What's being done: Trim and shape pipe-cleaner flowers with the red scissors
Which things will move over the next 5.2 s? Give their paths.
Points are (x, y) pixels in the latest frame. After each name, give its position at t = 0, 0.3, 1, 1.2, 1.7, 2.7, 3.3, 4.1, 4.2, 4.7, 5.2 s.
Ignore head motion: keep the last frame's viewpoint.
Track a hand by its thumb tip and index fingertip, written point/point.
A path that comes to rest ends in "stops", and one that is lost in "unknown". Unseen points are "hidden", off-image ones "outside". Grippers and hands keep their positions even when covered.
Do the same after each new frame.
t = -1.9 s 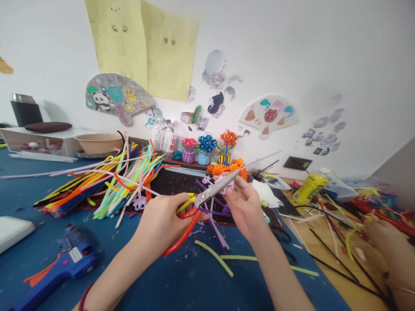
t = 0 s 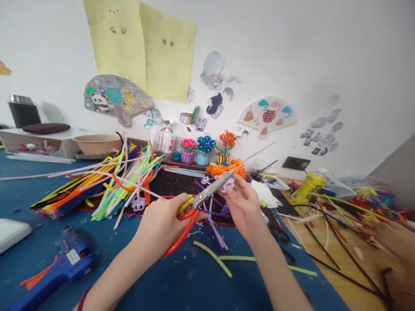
lilac pipe-cleaner flower with stem: (227, 184) (227, 184) (228, 184) (226, 184) (227, 184) (210, 195) (213, 192) (213, 193) (212, 194) (214, 192) (210, 194)
right hand: (227, 188)/(226, 175) (227, 188)/(227, 176) (228, 186)/(229, 175) (227, 188)/(226, 175) (228, 187)/(226, 175) (210, 201)/(210, 186) (213, 198)/(214, 183) (212, 199)/(211, 185) (212, 198)/(211, 185) (215, 196)/(214, 182) (210, 201)/(209, 186)

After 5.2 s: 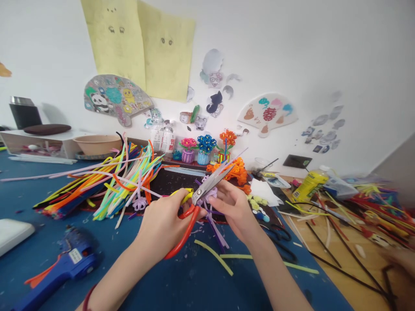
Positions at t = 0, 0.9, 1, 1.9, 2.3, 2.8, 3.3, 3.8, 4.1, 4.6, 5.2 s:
lilac pipe-cleaner flower with stem: (210, 194) (211, 192) (211, 192) (212, 199) (211, 202) (206, 205) stops
left hand: (197, 208)/(186, 212) (198, 210)/(188, 212) (197, 209)/(187, 213) (199, 210)/(185, 216) (200, 216)/(187, 217) (200, 215)/(190, 213) (201, 216)/(191, 210) (202, 216)/(190, 216) (200, 215)/(189, 217) (195, 210)/(187, 203) (200, 214)/(192, 208)
right hand: (210, 200)/(209, 185) (213, 198)/(212, 185) (212, 199)/(211, 186) (223, 186)/(220, 179) (220, 192)/(218, 192) (212, 197)/(208, 198) (213, 199)/(210, 205) (213, 200)/(209, 205) (213, 200)/(211, 207) (216, 189)/(215, 194) (212, 194)/(211, 197)

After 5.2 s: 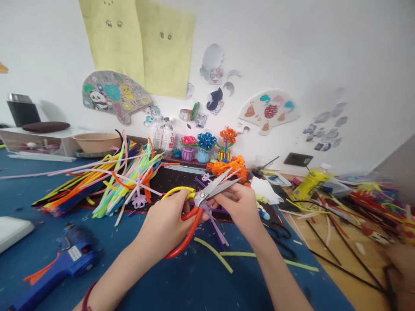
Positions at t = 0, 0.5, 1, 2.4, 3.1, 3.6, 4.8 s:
left hand: (200, 212)/(191, 206) (200, 213)/(190, 209) (200, 213)/(190, 212) (198, 211)/(186, 215) (201, 212)/(190, 211) (203, 213)/(187, 215) (201, 217)/(188, 218)
right hand: (212, 192)/(211, 195) (210, 194)/(206, 196) (211, 196)/(209, 200) (215, 188)/(213, 192) (210, 196)/(209, 199) (214, 195)/(212, 204) (215, 199)/(207, 201)

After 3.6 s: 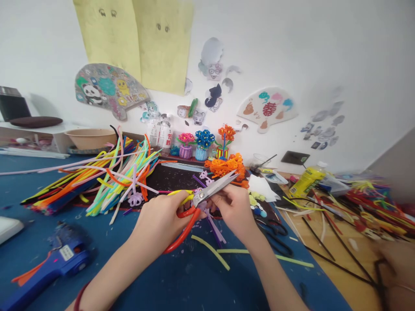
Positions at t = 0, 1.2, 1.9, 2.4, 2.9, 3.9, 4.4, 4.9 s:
red and yellow handled scissors: (198, 196) (199, 198) (198, 196) (169, 170) (179, 191) (182, 193) (176, 191) (180, 192)
lilac pipe-cleaner flower with stem: (204, 205) (205, 207) (206, 203) (214, 199) (204, 204) (196, 200) (193, 197) (192, 198)
left hand: (200, 211)/(184, 213) (199, 215)/(185, 216) (197, 213)/(186, 216) (173, 181)/(160, 179) (197, 197)/(188, 199) (201, 212)/(192, 203) (196, 211)/(186, 201) (198, 217)/(190, 203)
right hand: (211, 192)/(210, 201) (212, 197)/(205, 199) (211, 189)/(209, 194) (232, 179)/(231, 184) (221, 187)/(217, 189) (201, 201)/(202, 200) (248, 171)/(251, 185) (192, 209)/(194, 208)

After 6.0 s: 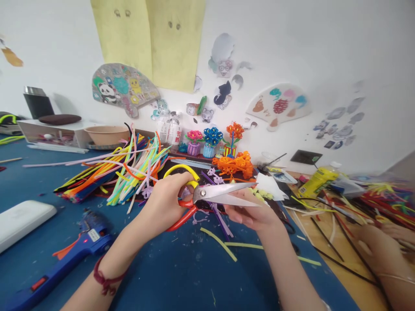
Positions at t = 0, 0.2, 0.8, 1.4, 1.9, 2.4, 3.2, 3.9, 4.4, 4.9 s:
red and yellow handled scissors: (200, 194) (189, 180) (173, 175) (177, 178) (193, 187) (200, 185) (209, 193) (209, 193) (209, 194) (205, 190)
lilac pipe-cleaner flower with stem: (202, 186) (202, 184) (190, 162) (193, 163) (212, 179) (250, 166) (273, 165) (276, 164) (276, 164) (281, 165)
left hand: (187, 196)/(194, 192) (190, 188)/(185, 183) (197, 183)/(186, 181) (198, 185)/(186, 184) (214, 204)/(200, 199) (206, 194)/(202, 193) (210, 207)/(196, 208) (210, 208)/(192, 209) (212, 209)/(190, 210) (206, 205)/(193, 209)
right hand: (226, 195)/(225, 213) (218, 200)/(221, 212) (197, 209)/(200, 219) (200, 213)/(201, 216) (206, 192)/(203, 195) (236, 171)/(235, 175) (257, 167)/(254, 172) (258, 165)/(255, 171) (258, 165)/(257, 172) (263, 165)/(261, 170)

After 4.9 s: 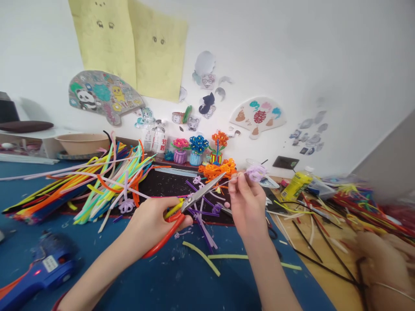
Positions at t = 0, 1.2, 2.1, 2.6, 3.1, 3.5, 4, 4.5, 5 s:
lilac pipe-cleaner flower with stem: (255, 174) (254, 174) (265, 174) (265, 176) stops
left hand: (187, 218)/(173, 224) (191, 223)/(169, 224) (184, 217)/(176, 216) (187, 218)/(177, 213) (188, 220)/(175, 220) (189, 221)/(172, 222) (189, 221)/(174, 223) (189, 219)/(174, 223) (189, 220)/(177, 218)
right hand: (239, 174)/(239, 179) (237, 175)/(237, 180) (249, 173)/(249, 175) (251, 173)/(249, 177) stops

